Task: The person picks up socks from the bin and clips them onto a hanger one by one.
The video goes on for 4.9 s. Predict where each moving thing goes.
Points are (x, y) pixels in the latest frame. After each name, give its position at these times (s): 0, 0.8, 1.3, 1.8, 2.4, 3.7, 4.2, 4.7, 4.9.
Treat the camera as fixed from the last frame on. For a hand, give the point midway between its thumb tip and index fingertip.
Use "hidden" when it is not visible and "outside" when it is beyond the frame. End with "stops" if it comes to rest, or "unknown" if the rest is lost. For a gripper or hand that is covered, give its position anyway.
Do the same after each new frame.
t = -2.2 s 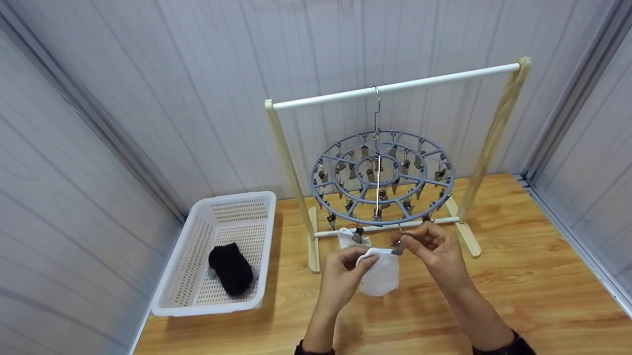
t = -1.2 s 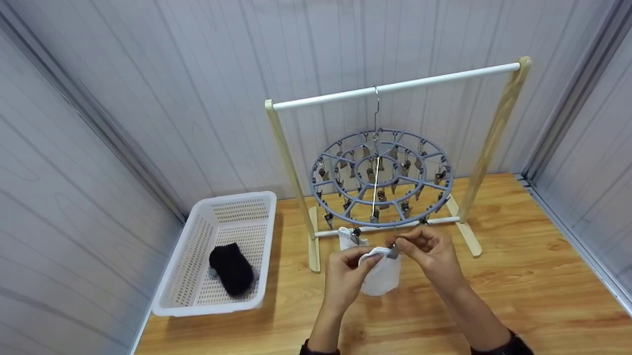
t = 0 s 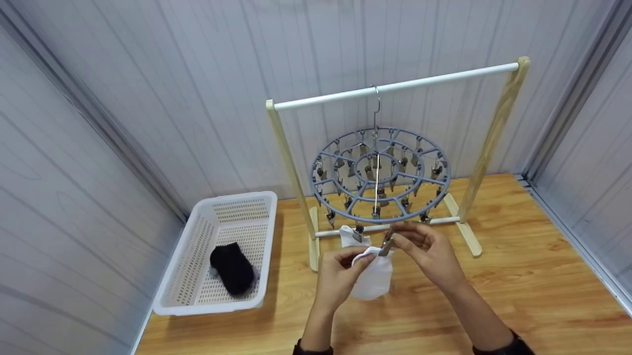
white sock: (372, 274) (361, 275) (360, 275) (360, 275) (361, 276) (362, 263) (371, 258) stops
left hand: (371, 252) (359, 253) (359, 254) (358, 254) (359, 255) (351, 254) (348, 254) (339, 251) (334, 250)
right hand: (390, 230) (408, 225) (414, 220) (404, 224) (401, 226) (402, 232) stops

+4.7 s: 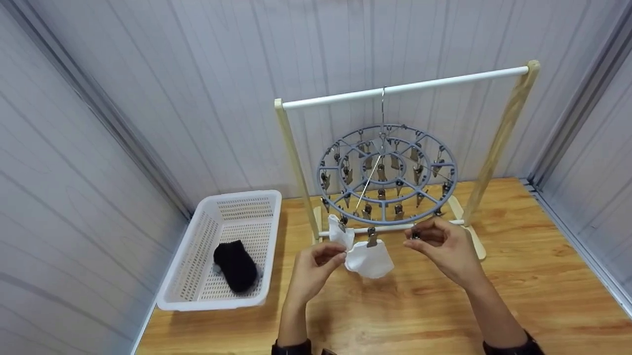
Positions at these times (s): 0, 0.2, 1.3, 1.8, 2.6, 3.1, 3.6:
left hand: (343, 251) (338, 250) (328, 248) (321, 246) (293, 248) (265, 240) (249, 234)

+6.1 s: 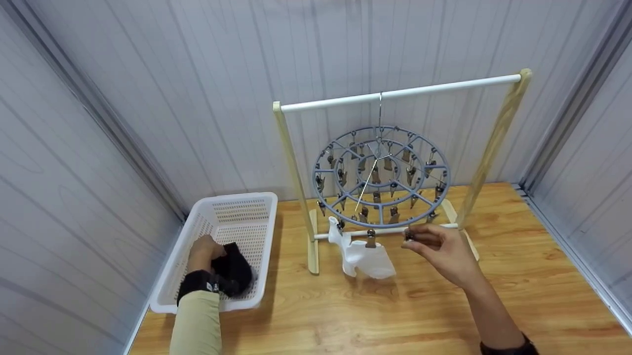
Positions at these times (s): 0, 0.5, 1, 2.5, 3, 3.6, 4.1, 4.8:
black sock: (233, 266) (236, 269) (239, 272) (247, 270) (259, 270) (271, 267) (274, 261) (283, 246)

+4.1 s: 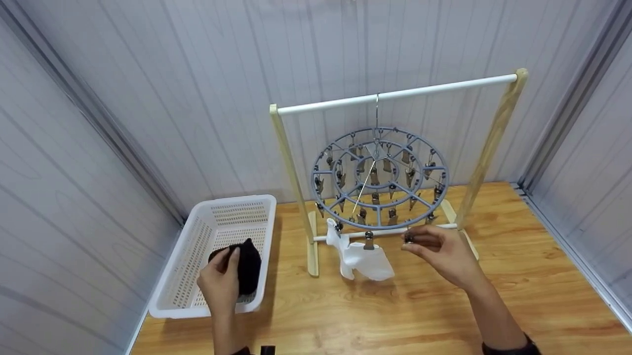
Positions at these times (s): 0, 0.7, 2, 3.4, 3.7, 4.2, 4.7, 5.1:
black sock: (247, 263) (250, 258) (329, 269) (364, 270) (368, 273) stops
left hand: (231, 247) (242, 243) (319, 250) (360, 247) (363, 248) stops
right hand: (401, 239) (399, 237) (397, 241) (396, 242) (396, 241) (396, 243) (394, 245) (392, 248)

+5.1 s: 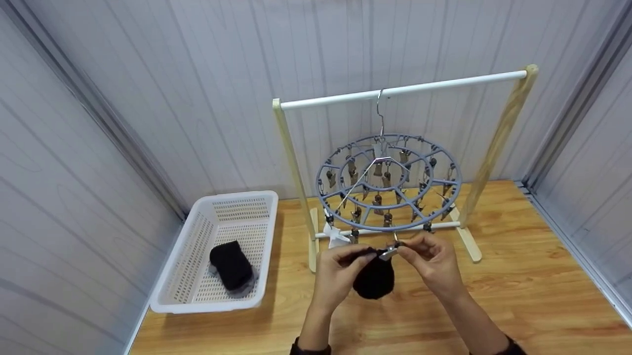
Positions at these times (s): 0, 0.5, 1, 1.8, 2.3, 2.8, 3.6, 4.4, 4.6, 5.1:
black sock: (374, 275) (375, 277) (377, 278) (368, 279) (360, 280) (355, 281) (355, 281) (355, 265) (355, 260) (369, 257)
left hand: (371, 250) (372, 251) (372, 251) (369, 254) (361, 255) (357, 257) (354, 256) (345, 250) (342, 248) (322, 247)
right hand: (397, 247) (394, 250) (392, 248) (407, 236) (424, 227) (409, 228) (398, 235) stops

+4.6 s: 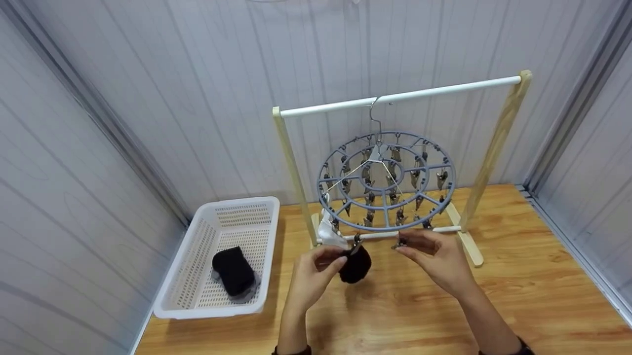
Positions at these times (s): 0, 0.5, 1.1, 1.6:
black sock: (355, 265) (370, 262) stops
left hand: (342, 253) (322, 252) (285, 241) (257, 232)

